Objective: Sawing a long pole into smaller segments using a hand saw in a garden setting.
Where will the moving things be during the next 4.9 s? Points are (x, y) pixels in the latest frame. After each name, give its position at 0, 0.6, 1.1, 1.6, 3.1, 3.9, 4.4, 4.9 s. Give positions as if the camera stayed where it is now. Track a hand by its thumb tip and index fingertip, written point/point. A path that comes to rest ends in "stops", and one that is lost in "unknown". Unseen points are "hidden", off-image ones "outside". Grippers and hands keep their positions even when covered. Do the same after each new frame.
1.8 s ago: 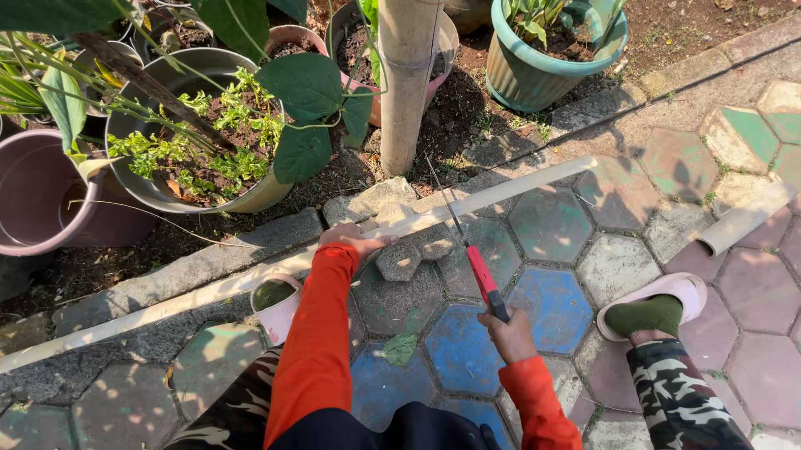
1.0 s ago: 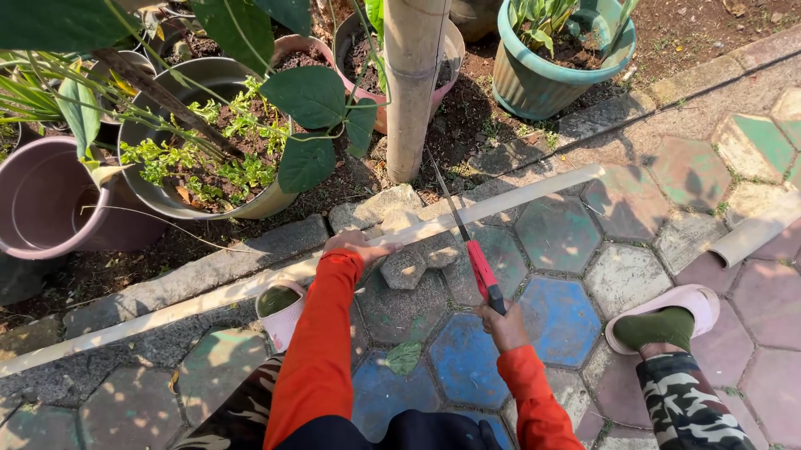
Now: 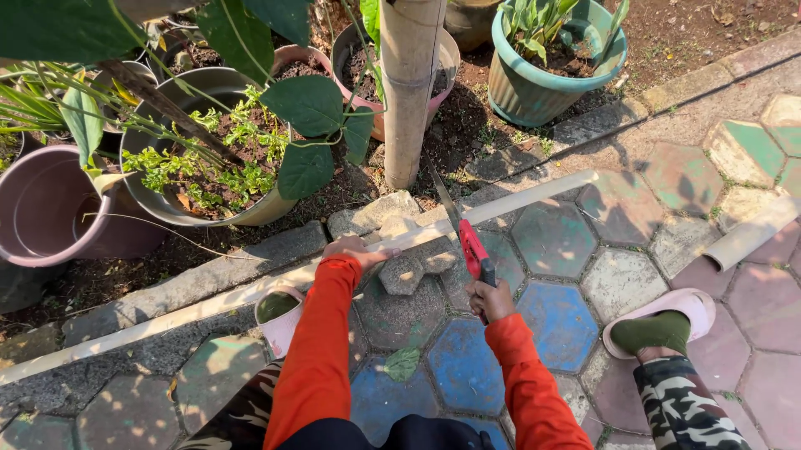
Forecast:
hand saw with red and black handle: (466, 231) (475, 256) (473, 250) (463, 234) (474, 257) (468, 247) stops
right hand: (473, 286)/(477, 294) (482, 315)/(486, 319) (480, 307)/(482, 313) (472, 290)/(475, 297) (487, 326)/(490, 331) (475, 309)/(481, 319) (480, 309)/(491, 325) (484, 305)/(494, 318)

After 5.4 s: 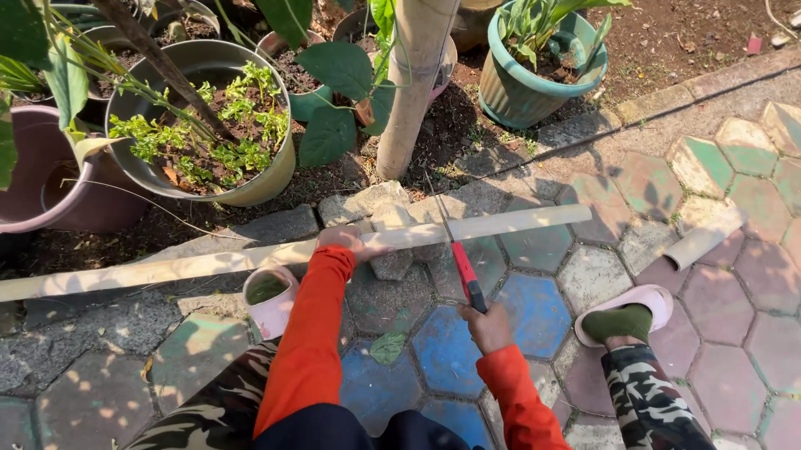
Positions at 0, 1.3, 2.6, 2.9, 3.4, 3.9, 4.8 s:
hand saw with red and black handle: (457, 250) (455, 249) (464, 250) (465, 250) (460, 250) (468, 261) (472, 270)
left hand: (388, 252)/(357, 242) (420, 223)/(397, 219) (383, 202)/(380, 216) (377, 221)/(362, 228) (382, 226)/(375, 235) (375, 228)/(366, 234) (383, 229)/(369, 227)
right hand: (461, 307)/(468, 318) (458, 306)/(465, 315) (474, 307)/(483, 322) (474, 306)/(484, 322) (470, 304)/(478, 322) (482, 322)/(491, 334) (481, 330)/(495, 346)

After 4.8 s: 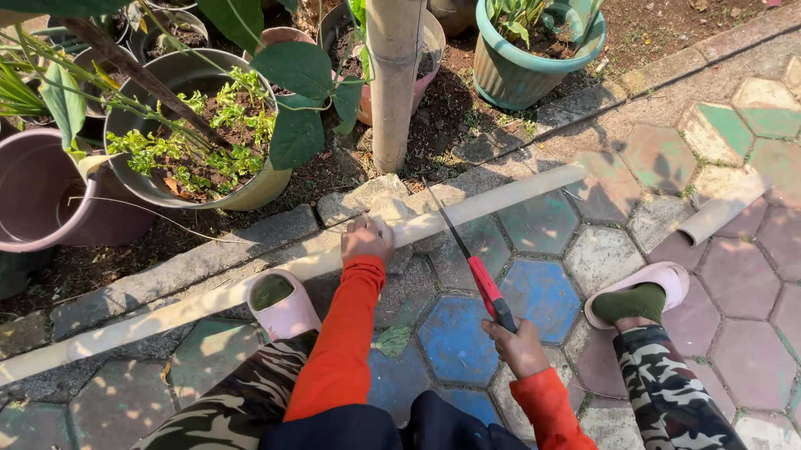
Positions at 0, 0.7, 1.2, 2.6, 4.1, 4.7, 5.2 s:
hand saw with red and black handle: (473, 261) (461, 262) (445, 231) (450, 247) (444, 243) (454, 243) (468, 263)
long bamboo pole: (304, 266) (321, 269) (317, 271) (314, 268) (305, 274) (313, 275) (320, 275)
left hand: (382, 225)/(369, 224) (389, 232)/(367, 214) (386, 232)/(367, 212) (380, 231)/(364, 212) (379, 229)/(361, 210) (385, 231)/(366, 212) (390, 234)/(371, 213)
right hand: (484, 321)/(500, 337) (467, 314)/(477, 324) (449, 275)/(461, 289) (461, 303)/(471, 316) (452, 298)/(462, 311) (465, 302)/(474, 314) (476, 318)/(483, 328)

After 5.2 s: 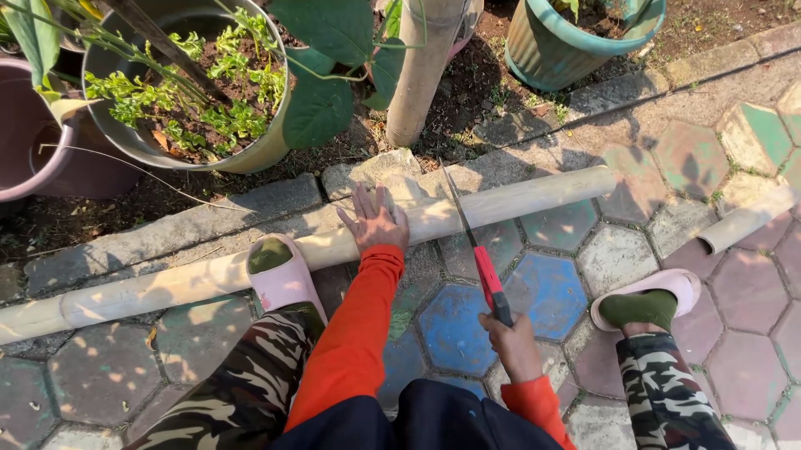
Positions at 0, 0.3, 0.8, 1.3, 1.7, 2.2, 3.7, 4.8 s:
hand saw with red and black handle: (478, 250) (469, 225) (475, 243) (472, 232) (472, 234) (467, 217) (476, 231) (475, 227)
right hand: (482, 310)/(487, 320) (474, 288)/(480, 297) (479, 304)/(483, 313) (475, 291)/(480, 299) (475, 295)/(481, 305) (469, 270)/(474, 277) (477, 293)/(482, 300) (480, 282)/(486, 290)

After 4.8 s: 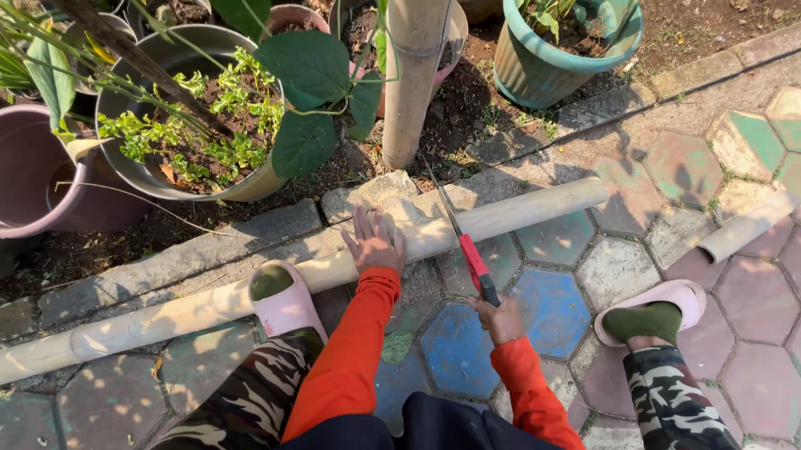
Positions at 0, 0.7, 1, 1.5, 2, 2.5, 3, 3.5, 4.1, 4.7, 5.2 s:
hand saw with red and black handle: (464, 240) (484, 232) (483, 249) (483, 240) (483, 243) (485, 248) (489, 254) (477, 237) (485, 248) (471, 218) (472, 221)
long bamboo pole: (315, 274) (329, 266) (331, 267) (328, 264) (327, 271) (329, 268) (329, 271) (327, 272) (322, 278) (331, 273) (330, 271)
left hand: (398, 230)/(377, 204) (425, 225)/(407, 200) (426, 226)/(409, 200) (420, 222)/(407, 201) stops
right hand: (472, 294)/(478, 301) (487, 295)/(497, 305) (478, 297)/(482, 301) (488, 301)/(496, 311) (482, 296)/(486, 303) (491, 309)/(498, 321) (496, 311)/(503, 326) (485, 296)/(495, 311) (496, 303)/(505, 316) (481, 269)/(490, 283) (478, 265)/(488, 279)

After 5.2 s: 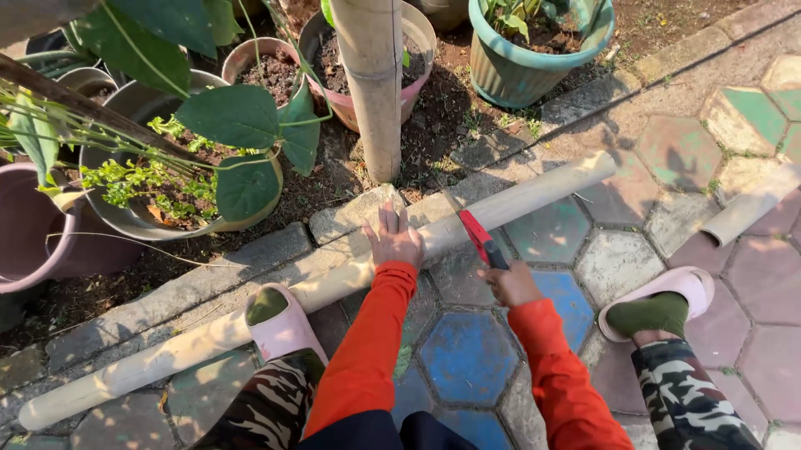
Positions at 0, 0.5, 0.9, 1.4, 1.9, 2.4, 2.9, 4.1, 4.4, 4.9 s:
hand saw with red and black handle: (468, 221) (480, 235) (477, 234) (490, 249) (484, 242) (466, 226) (473, 238) (474, 239) (484, 247) (468, 230)
left hand: (412, 231)/(400, 208) (414, 230)/(406, 211) (436, 237)/(419, 227) (424, 229)/(415, 233) (422, 229)/(413, 232) (419, 232)/(413, 233) stops
right hand: (478, 266)/(490, 278) (491, 287)/(504, 302) (492, 290)/(502, 302) (506, 307)/(517, 319) (501, 309)/(505, 317) (482, 283)/(497, 296) (494, 303)/(509, 315) (497, 305)/(510, 319) (510, 316)/(526, 335) (482, 280)/(494, 292)

